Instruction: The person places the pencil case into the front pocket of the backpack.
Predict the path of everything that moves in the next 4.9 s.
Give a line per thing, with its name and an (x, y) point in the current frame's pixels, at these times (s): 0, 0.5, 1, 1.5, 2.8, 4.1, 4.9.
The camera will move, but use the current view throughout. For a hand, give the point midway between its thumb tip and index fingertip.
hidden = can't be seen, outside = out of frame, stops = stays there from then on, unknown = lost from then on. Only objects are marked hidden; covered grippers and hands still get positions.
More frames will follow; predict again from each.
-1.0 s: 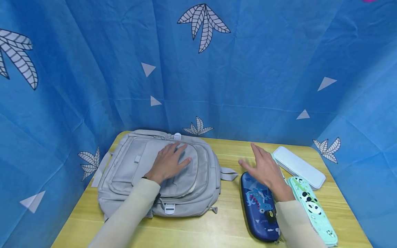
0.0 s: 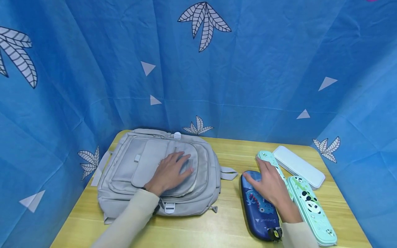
left hand: (193, 161) (194, 165) (195, 169) (196, 173) (197, 178) (197, 177) (196, 174)
right hand: (251, 164) (253, 171) (255, 180) (256, 187) (257, 199) (254, 202) (254, 202)

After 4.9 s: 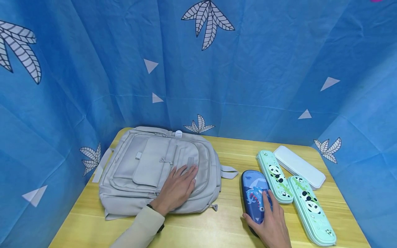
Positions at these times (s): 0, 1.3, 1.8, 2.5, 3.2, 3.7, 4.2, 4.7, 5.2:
dark blue shark pencil case: (258, 204) (258, 204) (258, 203) (255, 199) (246, 191) (239, 186) (232, 181) (222, 178) (211, 177)
left hand: (197, 172) (198, 177) (196, 173) (190, 164) (182, 158) (177, 155) (172, 152) stops
right hand: (254, 201) (254, 202) (255, 203) (255, 200) (247, 194) (242, 189) (236, 185) (225, 182) (217, 181)

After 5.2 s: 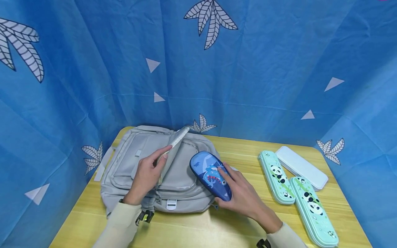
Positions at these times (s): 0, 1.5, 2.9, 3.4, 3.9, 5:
dark blue shark pencil case: (213, 177) (192, 175) (181, 177) (182, 177) (185, 177) (186, 177)
right hand: (218, 181) (198, 179) (186, 180) (187, 181) (194, 181) (202, 182)

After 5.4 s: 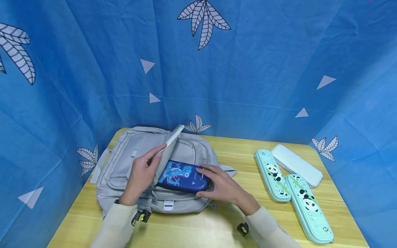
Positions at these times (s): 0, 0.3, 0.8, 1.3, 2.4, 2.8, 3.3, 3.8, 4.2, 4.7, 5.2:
dark blue shark pencil case: (181, 176) (178, 175) (174, 175) (170, 175) stops
right hand: (198, 181) (194, 179) (186, 177) (179, 175) (171, 174) (171, 174) (180, 175) (195, 174) (207, 173) (231, 172) (258, 176)

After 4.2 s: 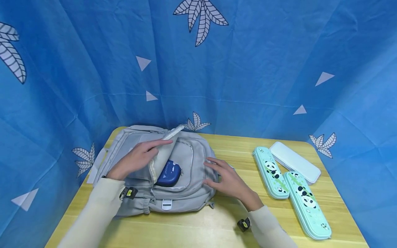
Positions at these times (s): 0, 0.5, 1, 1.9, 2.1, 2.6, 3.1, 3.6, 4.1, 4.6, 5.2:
mint green panda pencil case: (271, 172) (271, 172) (271, 172) (271, 172) (271, 172) (270, 170) (269, 169) (266, 167) (257, 163) (243, 158) (227, 155)
right hand: (206, 171) (230, 170) (256, 174) (268, 177) (269, 177) (271, 176) (272, 175) (269, 173) (260, 169) (248, 164) (234, 161)

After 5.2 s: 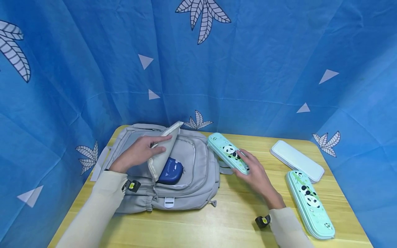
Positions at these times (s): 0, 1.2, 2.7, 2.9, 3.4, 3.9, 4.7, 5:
mint green panda pencil case: (229, 153) (209, 153) (190, 153) (188, 153) (186, 152) (186, 153) stops
right hand: (236, 160) (218, 158) (199, 159) (198, 158) (195, 156) (195, 156) (205, 157) (205, 157)

